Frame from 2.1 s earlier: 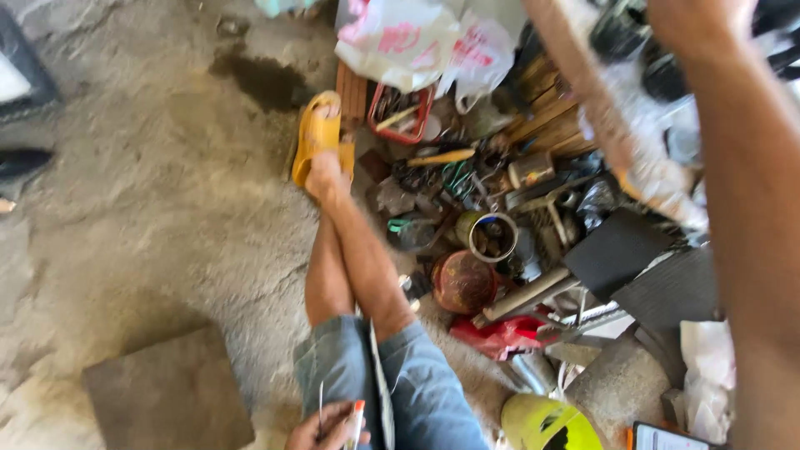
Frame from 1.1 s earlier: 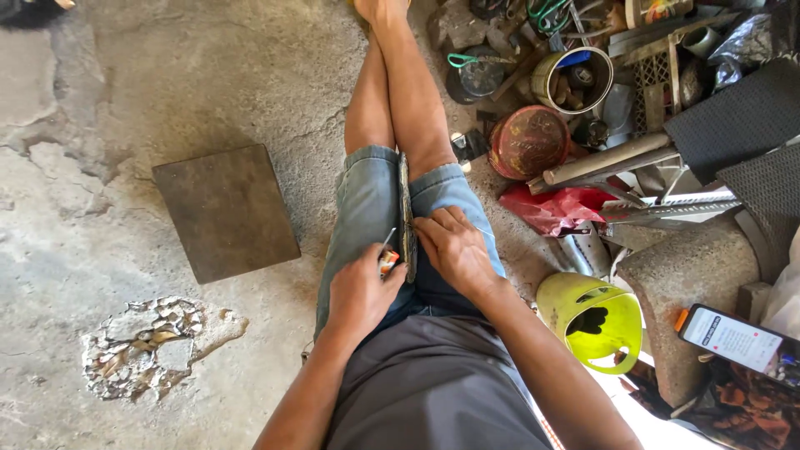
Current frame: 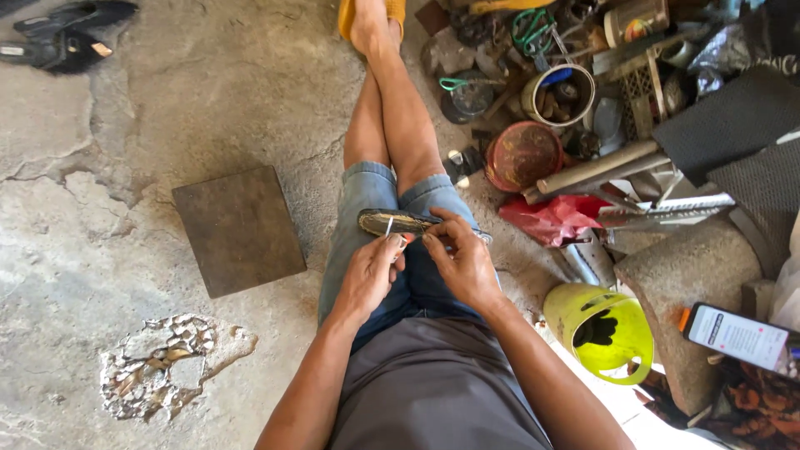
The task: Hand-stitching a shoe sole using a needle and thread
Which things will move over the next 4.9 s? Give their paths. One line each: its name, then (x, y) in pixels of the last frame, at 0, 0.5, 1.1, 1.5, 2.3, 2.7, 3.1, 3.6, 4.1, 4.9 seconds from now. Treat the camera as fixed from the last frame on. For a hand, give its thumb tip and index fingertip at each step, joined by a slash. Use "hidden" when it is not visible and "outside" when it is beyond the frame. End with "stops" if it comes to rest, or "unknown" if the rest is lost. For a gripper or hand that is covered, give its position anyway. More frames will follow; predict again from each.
black shoe sole with white stitching: (415, 225) (420, 225) (429, 226) (429, 226) (415, 233) (400, 215) (411, 223) (406, 265) (411, 261) (419, 304)
lighter with orange top: (404, 241) hidden hidden hidden (348, 247) (316, 262) (418, 302) (301, 259) (312, 267) (305, 304)
stitching awl with wooden handle: (386, 233) (393, 228) (403, 226) (402, 226) (327, 247) (303, 280) (404, 316) (293, 284) (308, 286) (304, 316)
left hand: (399, 233)/(411, 258) (410, 223)/(419, 247) (413, 222)/(421, 251) (412, 224)/(415, 255) (378, 252)/(363, 267) (349, 256)/(343, 274) (441, 304)/(431, 275) (333, 254)/(330, 246) (343, 264)/(338, 260) (339, 291)/(341, 288)
right hand: (428, 239)/(428, 236) (429, 239)/(426, 236) (432, 242)/(431, 238) (429, 244)/(429, 240) (457, 231)/(449, 230) (445, 251)/(425, 247) (436, 256)/(441, 270) (457, 274)/(452, 280) (483, 245)/(468, 264) (487, 317)/(474, 326)

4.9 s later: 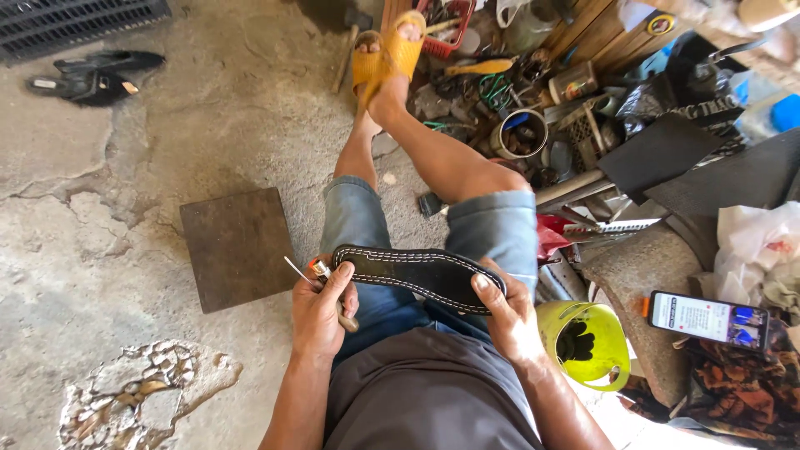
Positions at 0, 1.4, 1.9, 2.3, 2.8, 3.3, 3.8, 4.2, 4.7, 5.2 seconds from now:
black shoe sole with white stitching: (419, 274) (465, 254) (463, 243) (470, 240) (472, 243) (487, 248) (488, 236) (479, 249) (453, 235) (449, 237)
lighter with orange top: (320, 269) (487, 138) outside outside stops
stitching awl with wooden handle: (315, 288) hidden hidden outside (364, 188) (475, 237) (485, 222) (484, 221) (454, 212) (437, 205)
left hand: (348, 263)/(349, 263) (481, 150)/(471, 135) outside outside (372, 191)/(364, 167) (464, 266)/(472, 238) (466, 254)/(483, 236) (462, 252)/(484, 236) (428, 242)/(447, 222) (433, 235)/(454, 217)
right hand: (478, 279)/(467, 290) (511, 276)/(497, 264) (512, 261)/(498, 252) (522, 254)/(498, 249) (534, 253)/(514, 275) (518, 256)/(508, 269) (521, 238)/(510, 241) (513, 256)/(507, 277) (462, 255)/(467, 224) (457, 263)/(466, 227)

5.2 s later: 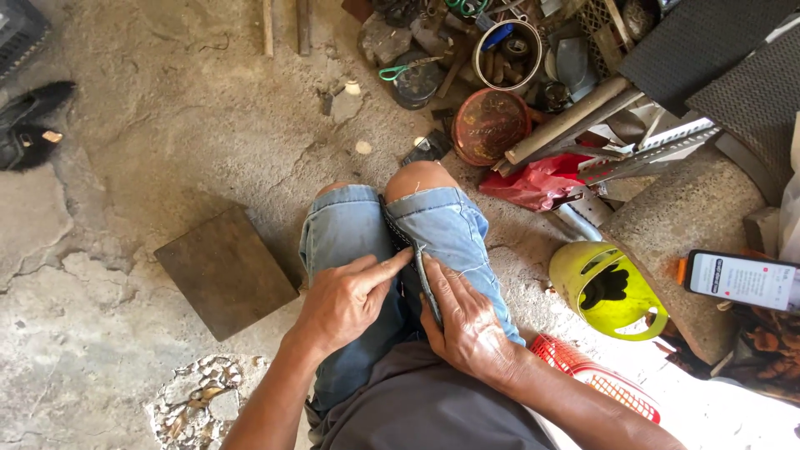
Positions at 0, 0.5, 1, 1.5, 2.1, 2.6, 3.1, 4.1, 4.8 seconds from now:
black shoe sole with white stitching: (415, 262) (397, 293) stops
stitching awl with wooden handle: (359, 292) (313, 318) hidden hidden hidden hidden hidden hidden (383, 270)
white thread: (456, 266) (439, 286) (424, 303) (447, 286) (485, 185) (428, 317) (616, 240) (397, 265) (397, 272)
left hand: (390, 275)/(411, 248) (416, 343)/(445, 318) (338, 329)/(354, 316) (403, 355)/(413, 354) (261, 325)/(294, 292) (383, 332)/(393, 324) (373, 284)/(371, 257) (383, 279)/(339, 283) (385, 269)/(385, 272)
right hand: (426, 300)/(427, 259) outside/(357, 425) (570, 210)/(582, 174) (437, 239)/(422, 224) (620, 149)/(612, 103) (476, 292)/(455, 241) (777, 246)/(748, 216) (417, 274)/(404, 244) (387, 328)/(414, 238)

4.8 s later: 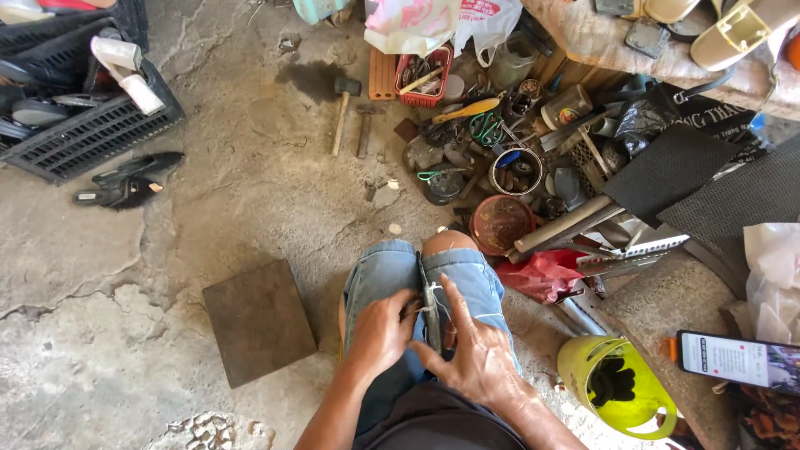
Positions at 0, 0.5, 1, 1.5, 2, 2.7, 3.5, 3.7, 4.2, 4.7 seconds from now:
stitching awl with wooden handle: (412, 310) (379, 310) (352, 338) (392, 337) (436, 347) hidden hidden hidden hidden hidden
white thread: (431, 297) (443, 297) (473, 291) (494, 294) (476, 344) (426, 288) (475, 315) (450, 287) (400, 323) (437, 290)
left hand: (416, 306)/(415, 310) (397, 314)/(396, 292) (361, 349)/(348, 339) (383, 354)/(394, 360) (480, 361)/(468, 371) (269, 285)/(286, 277) (423, 337)/(432, 334) (334, 317)/(338, 312) (378, 325)/(380, 322) (323, 334)/(334, 328)
right hand: (416, 349)/(445, 276) (471, 321)/(478, 331) (600, 276)/(594, 303) (601, 278)/(584, 291) (522, 358)/(498, 360) (567, 306)/(558, 331) (559, 286)/(537, 311) (597, 266)/(577, 295) (429, 340)/(416, 339) (564, 254)/(552, 276)

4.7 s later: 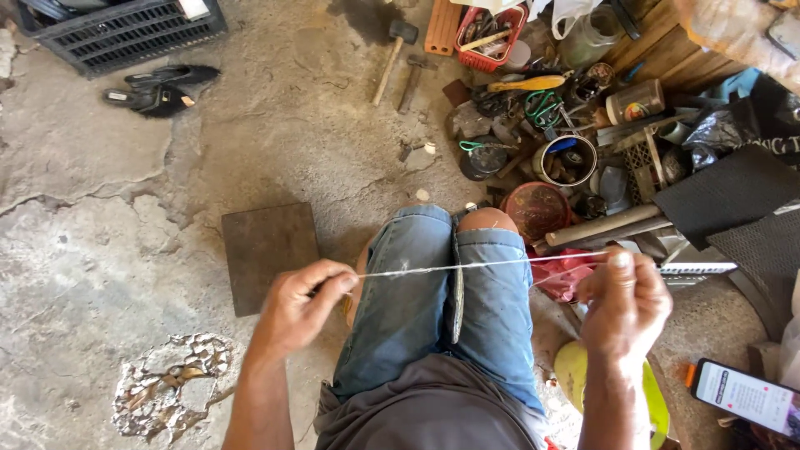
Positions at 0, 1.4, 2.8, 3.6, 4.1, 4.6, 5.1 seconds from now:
lighter with orange top: hidden hidden hidden hidden outside outside (693, 23)
stitching awl with wooden handle: hidden hidden (382, 300) (371, 287) (385, 297) (337, 276) (333, 264)
white thread: (475, 265) (489, 308) (444, 280) (456, 279) (458, 261) stops
left hand: (348, 284)/(359, 280) (475, 324)/(483, 326) (429, 292)/(429, 293) (412, 280)/(416, 282) (418, 297)/(415, 303) (354, 272)/(355, 253) (358, 248)/(361, 233)
right hand: (621, 256)/(600, 276) (531, 314)/(512, 305) (476, 309)/(469, 262) (526, 280)/(513, 284) (643, 122)/(659, 98) (682, 3)/outside (679, 20)/(675, 9)

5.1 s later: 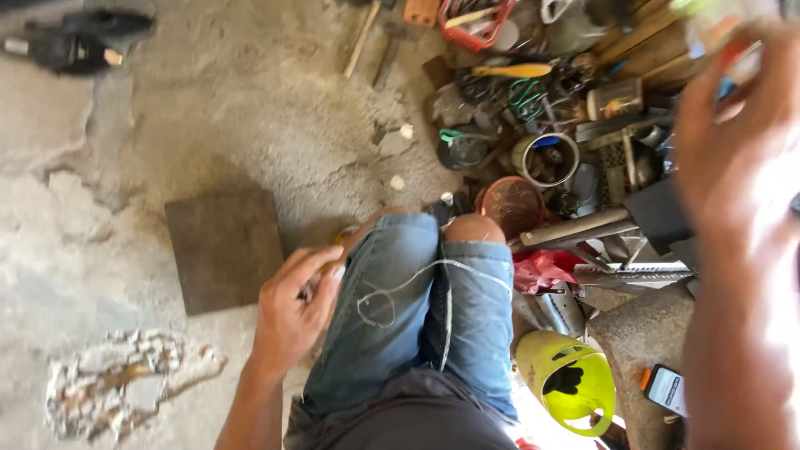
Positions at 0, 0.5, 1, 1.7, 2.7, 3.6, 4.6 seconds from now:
lighter with orange top: (740, 56) (363, 304) (363, 323) (335, 357) (355, 378) (353, 339) (418, 339)
stitching awl with wooden handle: (309, 290) hidden hidden hidden hidden hidden (385, 346)
white thread: (431, 266) (394, 289) (413, 254) (393, 302) (386, 295) (474, 251) (462, 271)
long metal needle: hidden hidden hidden hidden (354, 373) (511, 230) (513, 303)
left hand: (338, 272)/(342, 253) (373, 313)/(381, 288) (385, 323)/(389, 301) (380, 341)/(382, 338) (358, 315)/(377, 372) (335, 307)/(391, 316) (441, 344)/(453, 327)
right hand: (727, 50)/(726, 38) (404, 283)/(397, 264) (423, 276)/(421, 267) (403, 382)/(400, 384) (377, 391)/(381, 387) (504, 270)/(492, 245) (503, 291)/(493, 286)

